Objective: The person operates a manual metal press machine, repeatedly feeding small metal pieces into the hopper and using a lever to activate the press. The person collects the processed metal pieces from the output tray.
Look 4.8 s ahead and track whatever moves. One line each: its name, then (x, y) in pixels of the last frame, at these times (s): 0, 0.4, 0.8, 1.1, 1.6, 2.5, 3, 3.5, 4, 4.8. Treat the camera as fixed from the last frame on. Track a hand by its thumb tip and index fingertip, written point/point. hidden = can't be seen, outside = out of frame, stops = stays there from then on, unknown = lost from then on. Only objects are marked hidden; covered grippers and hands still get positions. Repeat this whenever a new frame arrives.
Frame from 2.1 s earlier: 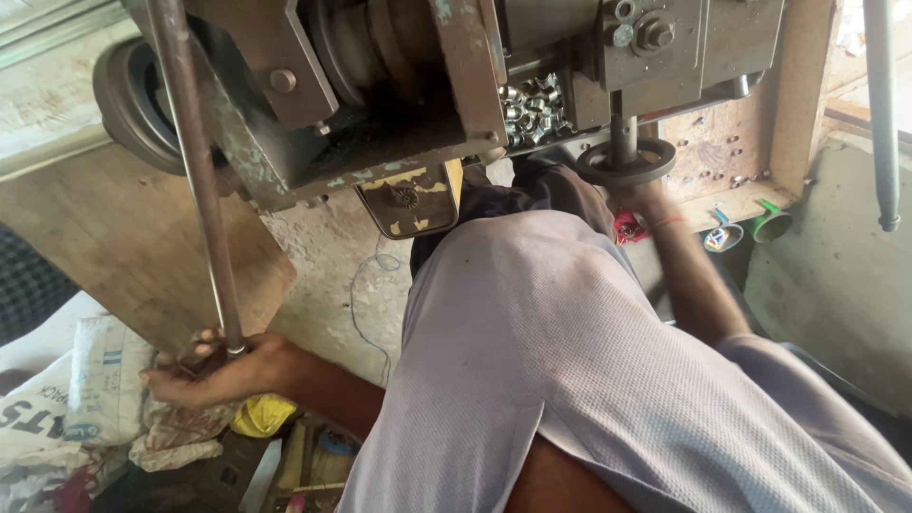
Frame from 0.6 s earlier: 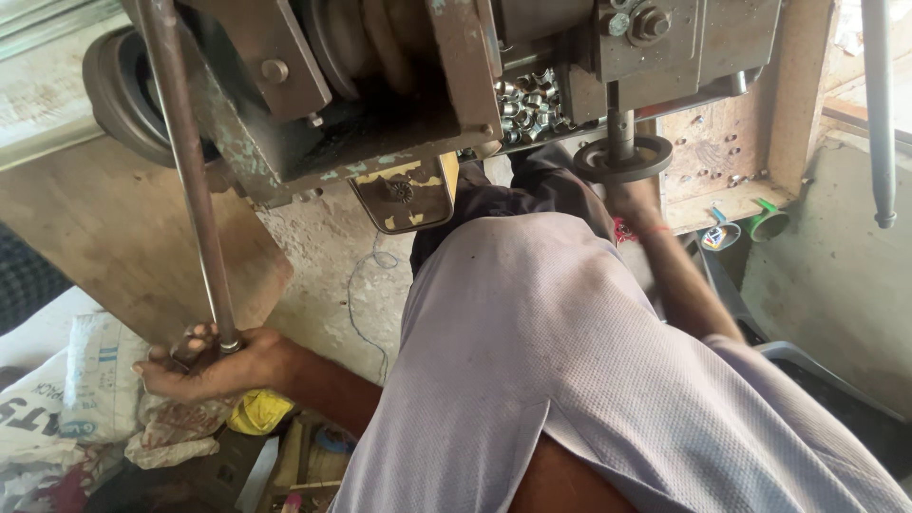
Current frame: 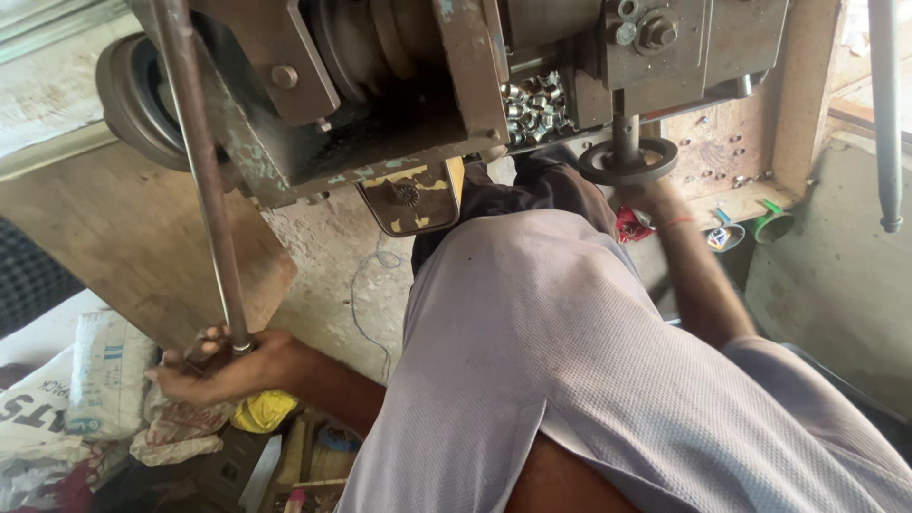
right hand: (603, 178)/(599, 165) (610, 174)/(610, 166) (711, 152)/(650, 169) (715, 146)/(652, 167) (630, 169)/(626, 169) (630, 169)/(632, 154) (709, 149)/(653, 164) (641, 168)/(630, 192) (608, 197)/(602, 214) (614, 177)/(612, 167)

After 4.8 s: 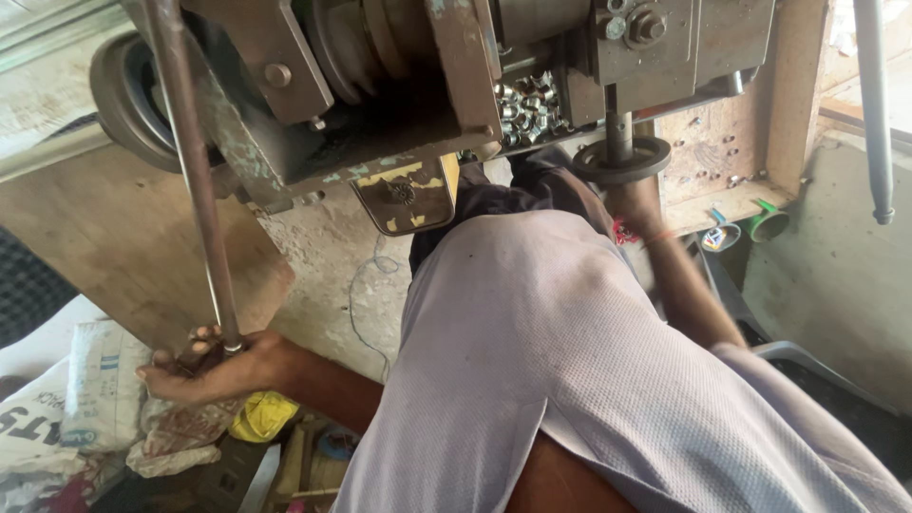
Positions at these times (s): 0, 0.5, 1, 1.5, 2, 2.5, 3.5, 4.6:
long steel lever rod: (198, 171) (205, 174) (200, 172) (177, 163) (165, 155) (166, 150) (174, 155) (180, 162)
right hand: (610, 177)/(607, 167) (705, 141)/(649, 162) (703, 141)/(651, 173) (582, 176)/(583, 183) (571, 196)/(573, 196) (598, 181)/(601, 173) (634, 165)/(615, 192) (570, 172)/(570, 173)

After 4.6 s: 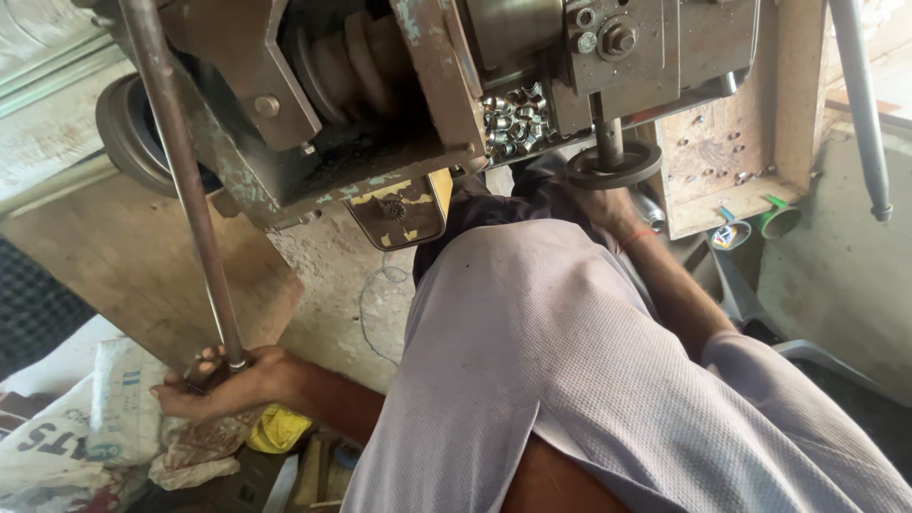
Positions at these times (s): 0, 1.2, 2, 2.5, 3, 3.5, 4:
long steel lever rod: (188, 187) (191, 187) (186, 187) (180, 183) (191, 158) (259, 134) (336, 134)
left hand: (153, 399)/(173, 378) (150, 398)/(168, 377) (147, 395)/(169, 370) (140, 387)/(167, 366) (132, 324)/(149, 307) (247, 271)/(230, 245) (360, 187)/(343, 137)
right hand: (570, 176)/(570, 176) (583, 183)/(588, 190) (694, 145)/(656, 191) (630, 171)/(610, 200) (580, 243)/(562, 252) (547, 249)/(540, 254) (643, 215)/(631, 227)

